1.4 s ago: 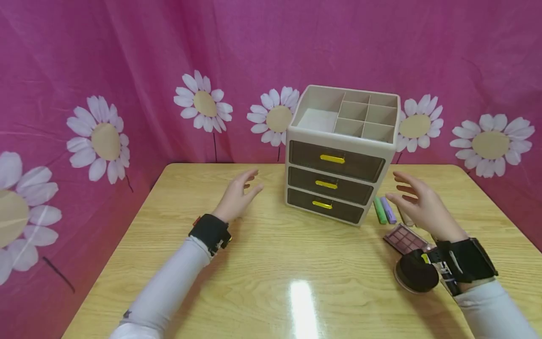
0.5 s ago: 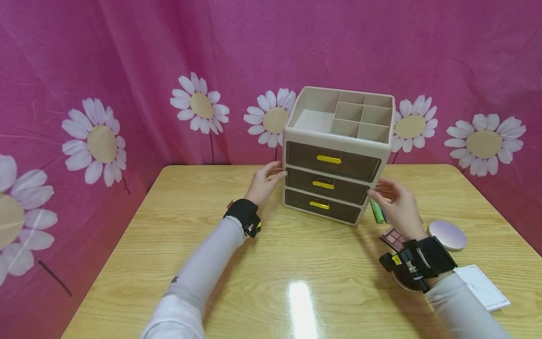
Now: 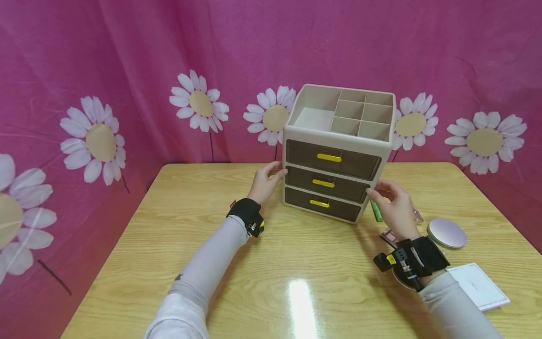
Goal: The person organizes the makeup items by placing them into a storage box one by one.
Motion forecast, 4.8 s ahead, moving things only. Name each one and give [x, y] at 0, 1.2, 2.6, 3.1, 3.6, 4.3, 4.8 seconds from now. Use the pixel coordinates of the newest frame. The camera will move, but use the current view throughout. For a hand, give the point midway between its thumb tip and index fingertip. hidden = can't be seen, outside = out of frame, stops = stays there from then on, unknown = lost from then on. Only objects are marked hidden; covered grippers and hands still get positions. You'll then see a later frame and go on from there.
beige makeup storage box: [335, 154] [326, 153] [308, 145] stops
left hand: [288, 167] [280, 168] [270, 167] [269, 167] [263, 165] [268, 168] [267, 168]
right hand: [369, 185] [361, 179] [347, 167] stops

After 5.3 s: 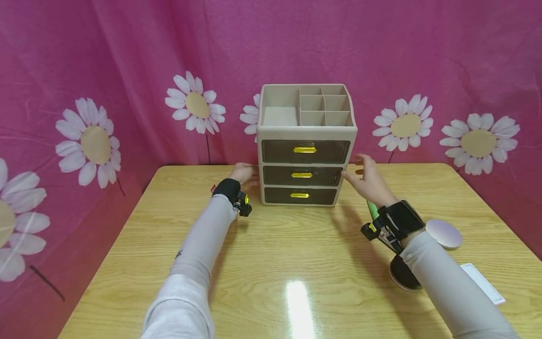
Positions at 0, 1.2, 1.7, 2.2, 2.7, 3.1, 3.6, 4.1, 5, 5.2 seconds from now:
translucent drawer with gold handle: [305, 151] [305, 151] [305, 151] [305, 153] [307, 164] [309, 169] [309, 172] [310, 175] stops
right hand: [349, 163] [299, 153] [302, 151] [302, 154] [303, 164] [303, 176] [303, 183] [304, 189] [302, 193] [302, 194]

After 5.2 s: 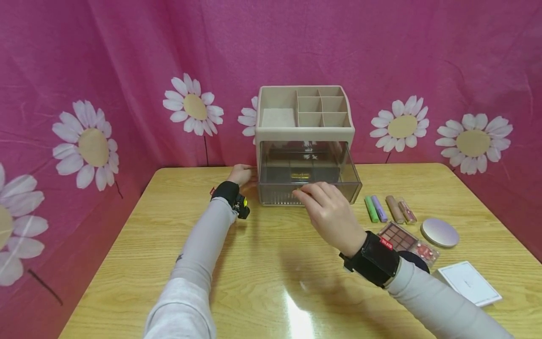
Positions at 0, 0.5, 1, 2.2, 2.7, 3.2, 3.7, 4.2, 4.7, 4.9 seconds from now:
round black-lidded powder jar: [411, 263] [411, 263] [411, 263] [403, 267] [403, 267] [399, 254] [389, 185] [352, 150] [298, 148] [287, 153]
right hand: [300, 195] [345, 177] [389, 185] [386, 262] [387, 265] [383, 251] [377, 191] [341, 158] [293, 154] [282, 161]

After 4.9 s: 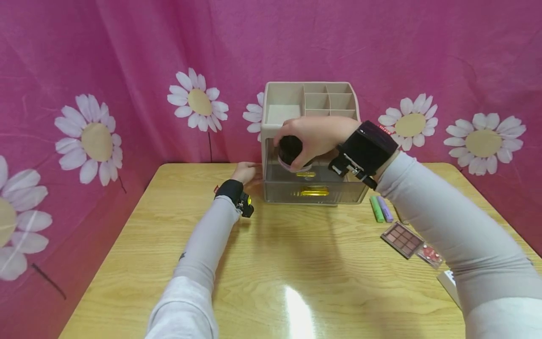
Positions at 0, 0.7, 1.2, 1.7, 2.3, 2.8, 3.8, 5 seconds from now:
round black-lidded powder jar: [294, 152] [288, 161] [286, 161] [285, 158] [284, 156] stops
right hand: [288, 159] [283, 169] [282, 168] [283, 166] [286, 167] [286, 165] [281, 158] [415, 171]

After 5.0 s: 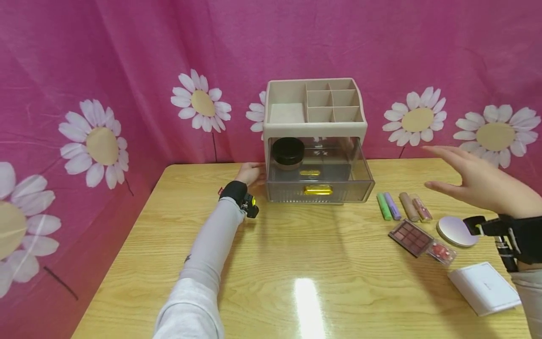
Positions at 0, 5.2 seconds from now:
white rectangular box: [484, 288] [330, 167]
right hand: [422, 168] [321, 169]

